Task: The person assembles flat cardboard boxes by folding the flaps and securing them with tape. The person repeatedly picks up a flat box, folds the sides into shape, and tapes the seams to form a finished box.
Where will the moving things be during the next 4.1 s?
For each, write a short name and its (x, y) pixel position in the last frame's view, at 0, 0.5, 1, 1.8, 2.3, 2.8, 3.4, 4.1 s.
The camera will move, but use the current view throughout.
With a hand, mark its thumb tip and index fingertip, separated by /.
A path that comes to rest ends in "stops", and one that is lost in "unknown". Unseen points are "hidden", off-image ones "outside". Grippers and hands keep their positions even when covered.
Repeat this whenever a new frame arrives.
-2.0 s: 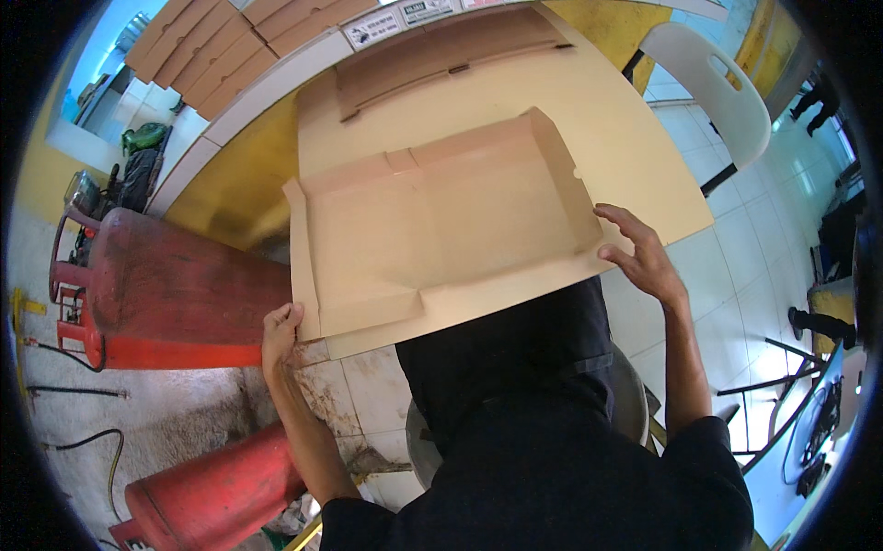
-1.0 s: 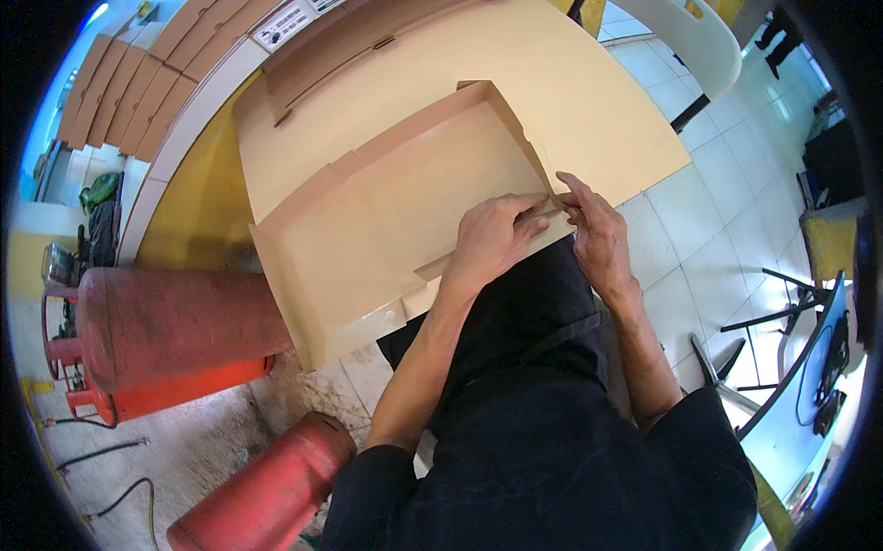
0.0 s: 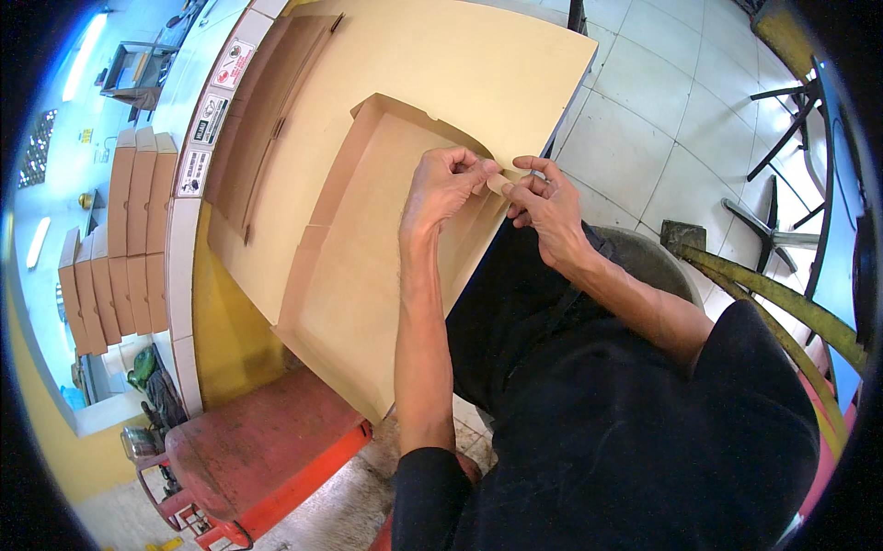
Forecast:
partly folded brown cardboard pizza box: (382, 255) (381, 253) (383, 263) (408, 204) (350, 191) (351, 223) (362, 248) (366, 245)
left hand: (496, 164)/(483, 180) (492, 161)/(485, 174) (489, 163)/(487, 172) (539, 327)/(534, 316) (469, 259)/(465, 246) (501, 270)/(482, 254) (470, 284)/(467, 300) (460, 295)/(459, 313)
right hand: (505, 186)/(514, 167) (502, 186)/(510, 165) (492, 169)/(503, 148) (563, 144)/(559, 120) (480, 149)/(465, 134) (482, 214)/(472, 202) (490, 290)/(480, 272) (478, 300)/(470, 274)

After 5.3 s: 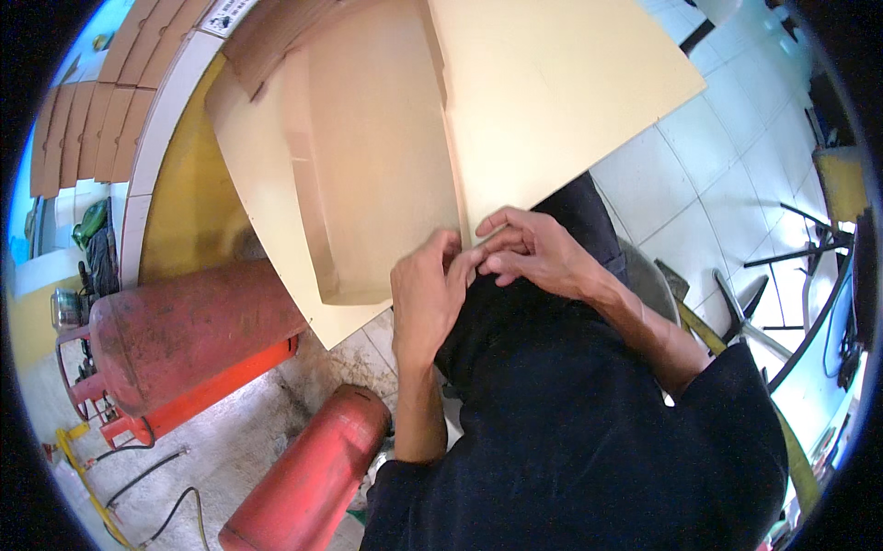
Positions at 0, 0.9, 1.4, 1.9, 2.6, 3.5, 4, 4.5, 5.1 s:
partly folded brown cardboard pizza box: (377, 145) (412, 182) (409, 170) (421, 167) (426, 159) (417, 159) (426, 191) (445, 102) (402, 125)
left hand: (468, 246)/(456, 253) (493, 221)/(498, 214) (513, 200)/(511, 183) (595, 155)/(577, 157) (579, 134)/(559, 145) (570, 134)/(563, 140) (584, 237)/(594, 237) (536, 274)/(522, 229) (526, 249)/(516, 257)
right hand: (488, 260)/(481, 235) (610, 184)/(596, 166) (599, 166)/(585, 146) (554, 166)/(584, 136) (579, 160)/(591, 149) (579, 141)/(588, 126) (655, 143)/(651, 135) (621, 161)/(625, 135) (534, 213)/(531, 197)

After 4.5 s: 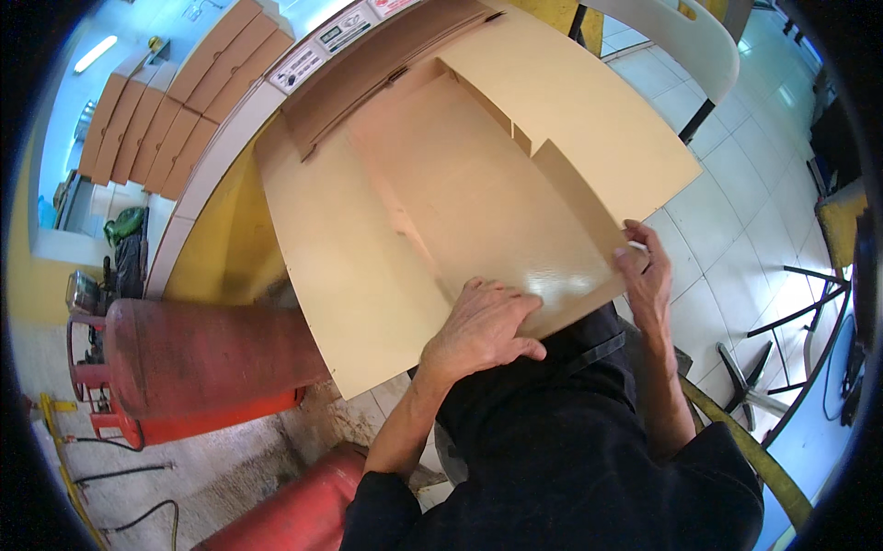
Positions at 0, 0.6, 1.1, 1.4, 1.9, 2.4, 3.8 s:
partly folded brown cardboard pizza box: (476, 196) (438, 212) (440, 218) (440, 216) (440, 215) (438, 216) (463, 249)
left hand: (543, 348)/(533, 310) (535, 327)/(526, 333) (512, 306)/(505, 316) (504, 309)/(494, 315) (502, 308)/(494, 317) (506, 313)/(504, 307) (416, 286)/(411, 282)
right hand: (621, 249)/(626, 225) (545, 295)/(542, 282) (532, 309)/(530, 287) (528, 311)/(524, 290) (525, 310)/(524, 286) (518, 308)/(519, 278) (525, 243)/(518, 204)

